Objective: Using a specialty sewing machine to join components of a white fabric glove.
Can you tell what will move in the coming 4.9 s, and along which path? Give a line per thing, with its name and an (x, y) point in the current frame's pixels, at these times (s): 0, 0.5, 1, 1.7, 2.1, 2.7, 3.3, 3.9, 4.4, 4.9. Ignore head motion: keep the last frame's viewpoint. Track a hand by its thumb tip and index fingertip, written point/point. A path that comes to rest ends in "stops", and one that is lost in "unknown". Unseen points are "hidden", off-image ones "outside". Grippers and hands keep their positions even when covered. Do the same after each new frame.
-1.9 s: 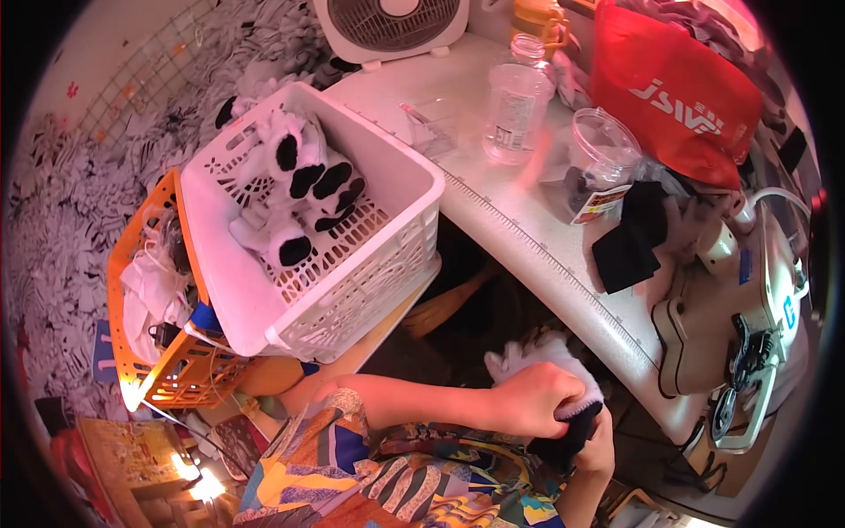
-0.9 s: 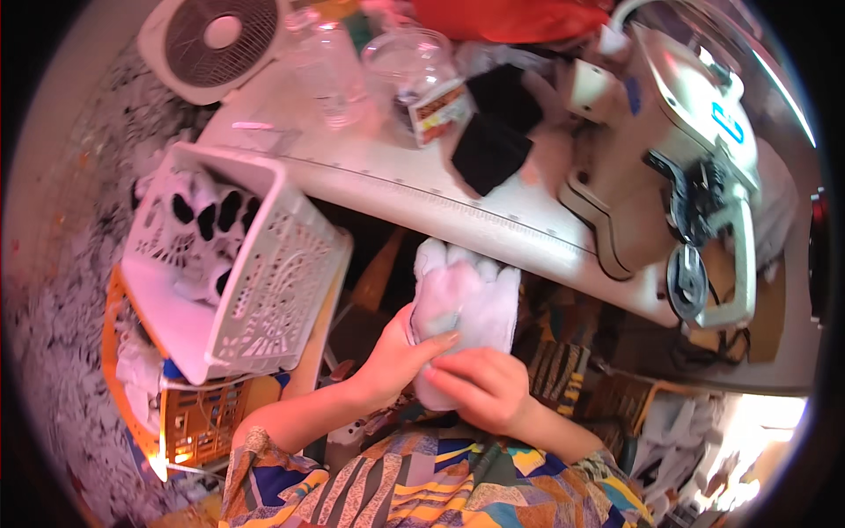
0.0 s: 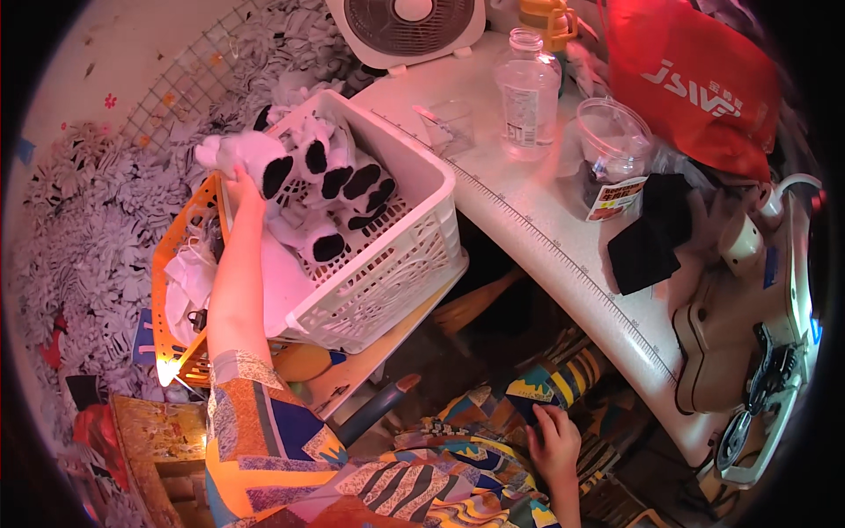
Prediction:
white glove with black cuff opening: (248, 158) (306, 226) stops
white fleece glove with dark stitching: hidden hidden hidden hidden hidden hidden hidden outside (607, 502) (630, 498)
left hand: (241, 165)/(235, 169) (297, 234)/(295, 241) (304, 169)/(295, 166) (487, 374)/(476, 366) (535, 370)/(534, 363) (559, 403)/(558, 398) (558, 401)/(557, 396) (644, 478)/(658, 473) (616, 465)/(627, 439) (580, 522)/(626, 463)
right hand: (531, 430)/(538, 409) (537, 423)/(546, 399) (533, 423)/(539, 401) (581, 434)/(591, 418) (601, 423)/(610, 414) unknown

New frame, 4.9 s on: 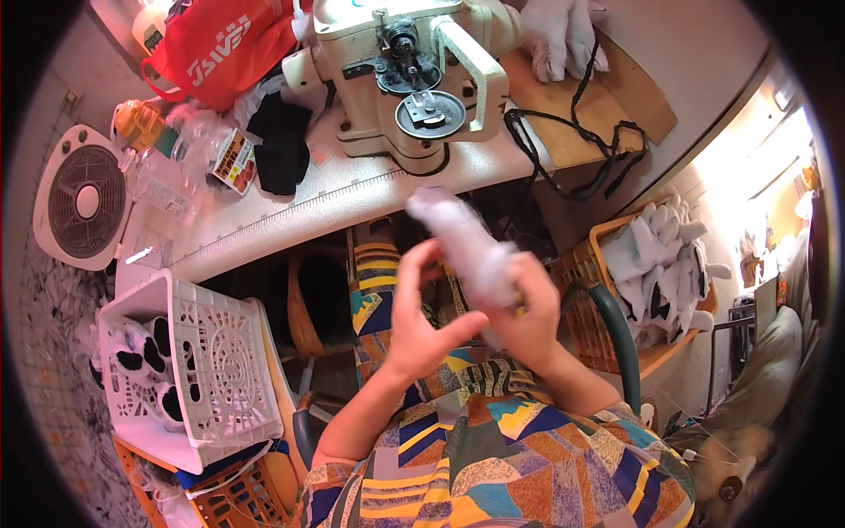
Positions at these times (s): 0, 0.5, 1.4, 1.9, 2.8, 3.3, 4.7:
white fleece glove with dark stitching: (471, 253) (446, 272) (416, 279) (494, 282) (468, 295) (462, 303) (471, 259)
left hand: (484, 316)/(441, 248) (423, 284)/(415, 251) (357, 252)/(379, 231) (491, 344)/(473, 296) (426, 291)/(429, 266) (424, 296)/(434, 271) (447, 312)/(455, 291)
right hand: (477, 299)/(489, 258) (467, 273)/(483, 207) (491, 318)/(490, 304) (491, 330)/(498, 321) (471, 343)/(457, 330) (459, 348)/(438, 335) (479, 256)/(486, 234)

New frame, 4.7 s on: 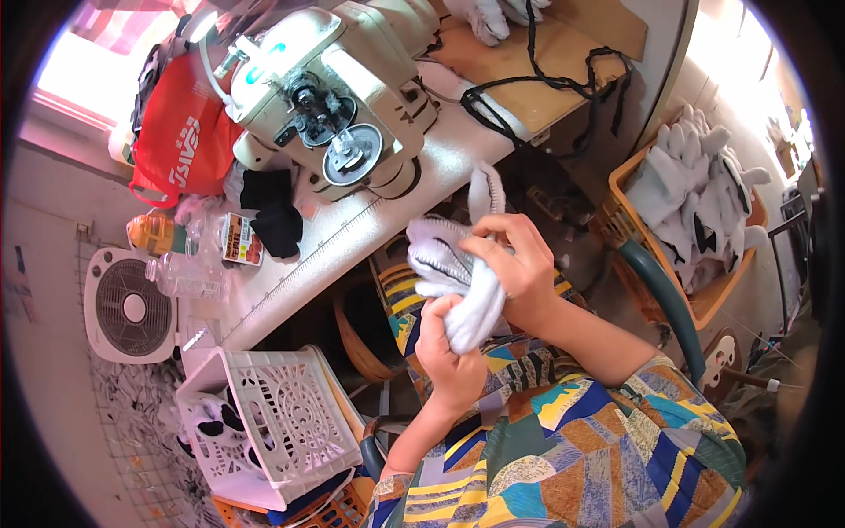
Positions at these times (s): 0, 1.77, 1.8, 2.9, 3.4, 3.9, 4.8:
white fleece glove with dark stitching: (459, 271) (465, 316) (465, 316) (416, 337) (437, 363) (452, 325) (463, 323)
left hand: (461, 324)/(460, 302) (431, 327)/(449, 289) (433, 328)/(449, 289) (399, 342)/(390, 343) (438, 358)/(412, 359) (466, 354)/(462, 354) (458, 298)/(448, 297)
right hand: (474, 260)/(469, 239) (474, 269)/(454, 265) (474, 269)/(454, 266) (469, 403)/(458, 359) (455, 358)/(448, 340) (468, 320)/(475, 318) (465, 304)/(475, 298)

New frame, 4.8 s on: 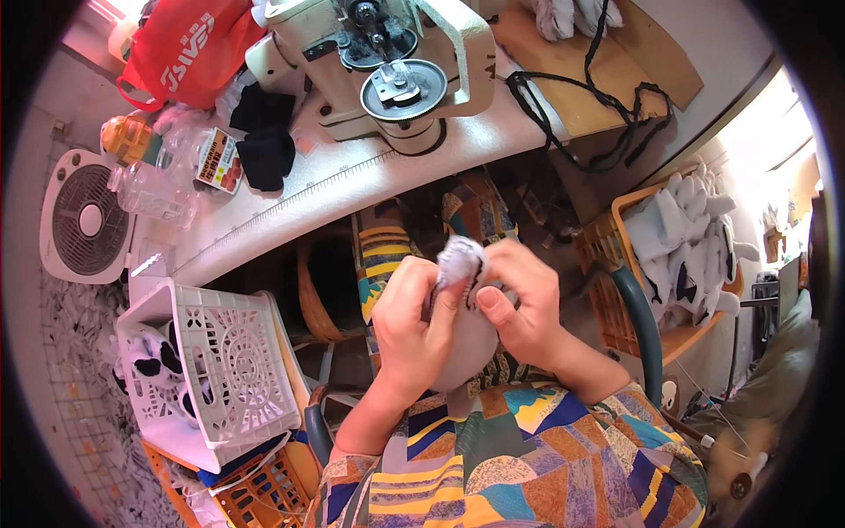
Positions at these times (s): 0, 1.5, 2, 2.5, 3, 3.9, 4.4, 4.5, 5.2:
white fleece glove with dark stitching: (462, 310) (401, 285) (418, 311) (416, 317) (416, 316) (415, 310) (422, 325) (422, 325) (418, 318)
red-handled thread snips on a black cord: hidden (575, 229) (457, 321) (447, 323) (452, 328) (454, 330) stops
left hand: (461, 282)/(451, 278) (382, 282)/(370, 266) (415, 312)/(393, 304) (413, 331)/(394, 314) (412, 331)/(394, 315) (415, 341)/(397, 326) stops
right hand: (472, 290)/(481, 286) (567, 228)/(561, 230) (452, 342)/(445, 305) (458, 336)/(443, 303) (453, 342)/(441, 306) (456, 343)/(443, 309) (457, 345)/(449, 309) (456, 345)/(448, 309) (450, 341)/(445, 299)

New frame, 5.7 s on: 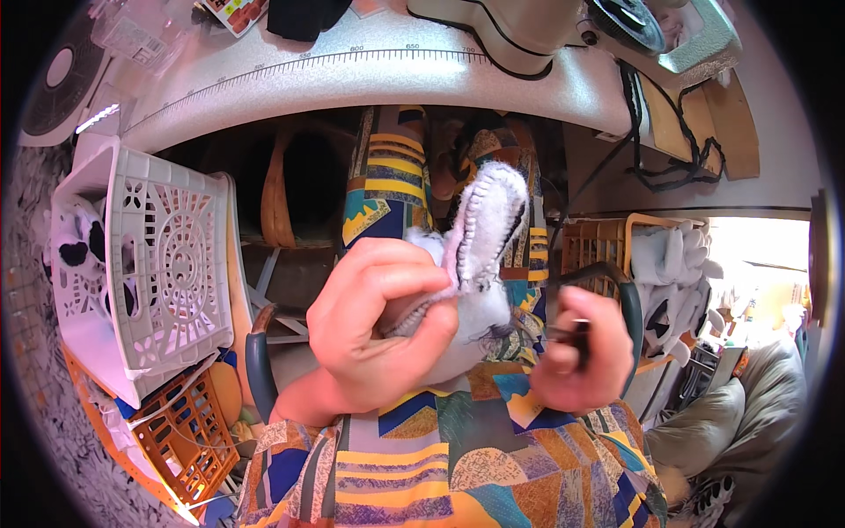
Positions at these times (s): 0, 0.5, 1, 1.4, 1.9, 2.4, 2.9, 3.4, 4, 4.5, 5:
white fleece glove with dark stitching: (469, 277) (474, 270) (484, 279) (484, 266) (479, 264) (477, 262) (477, 264) (479, 311) (428, 266) (434, 271) (393, 255)
red-handled thread snips on a black cord: (573, 338) (517, 304) (603, 326) (532, 309) (532, 308) (561, 342) (606, 322) (758, 272) (699, 298) (637, 318) (758, 408)
left hand: (442, 296)/(443, 272) (448, 301)/(457, 276) (451, 303)/(470, 280) (449, 310)/(472, 285) (449, 312)/(477, 289) (462, 315)/(487, 295) (454, 314)/(482, 297) (506, 341)/(487, 318) (404, 218)/(405, 230) (406, 215)/(407, 218) (311, 178)/(324, 165)
right hand: (509, 335)/(550, 284) (498, 314)/(518, 264) (553, 364)/(584, 275) (505, 316)/(535, 274) (515, 318)/(545, 283) (526, 327)/(523, 286) (565, 306)/(567, 297) (744, 305)/(745, 301) (718, 228)/(684, 211) (574, 348)/(562, 354) (779, 370)/(771, 374)

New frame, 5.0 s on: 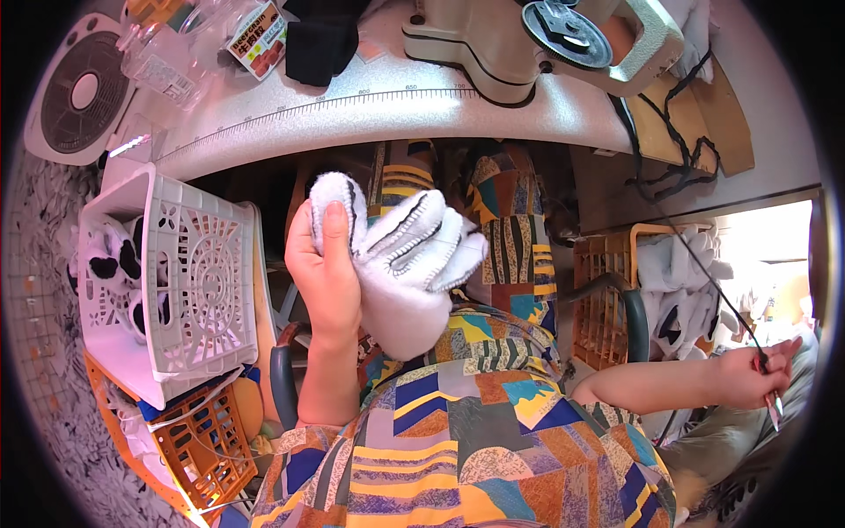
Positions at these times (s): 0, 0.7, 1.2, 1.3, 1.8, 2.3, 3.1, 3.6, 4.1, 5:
white fleece glove with dark stitching: (403, 271) (454, 290) (451, 293) (445, 286) (449, 293) (417, 270) (416, 271) (444, 289) (424, 311) (455, 295)
red-handled thread snips on a black cord: (770, 396) (534, 265) (743, 270) (751, 285) (496, 278) (717, 333) (480, 289) (590, 247) (768, 282) (546, 253)
left hand: (331, 205)/(342, 194) (438, 286)/(420, 232) (434, 284)/(429, 269) (427, 278)/(421, 264) (449, 276)/(436, 248) (368, 214)/(369, 208) (344, 225)/(350, 209) (409, 250)/(381, 235) (443, 299)/(432, 277) (454, 264)/(439, 235)
right hand: (788, 355)/(780, 359) (486, 261)/(495, 253) (776, 261)/(775, 236) (779, 273)/(773, 242) (456, 283)/(470, 258) (744, 349)/(712, 358) (449, 290)/(457, 268) (567, 249)/(552, 258) (791, 282)/(790, 288) (502, 253)/(511, 254)

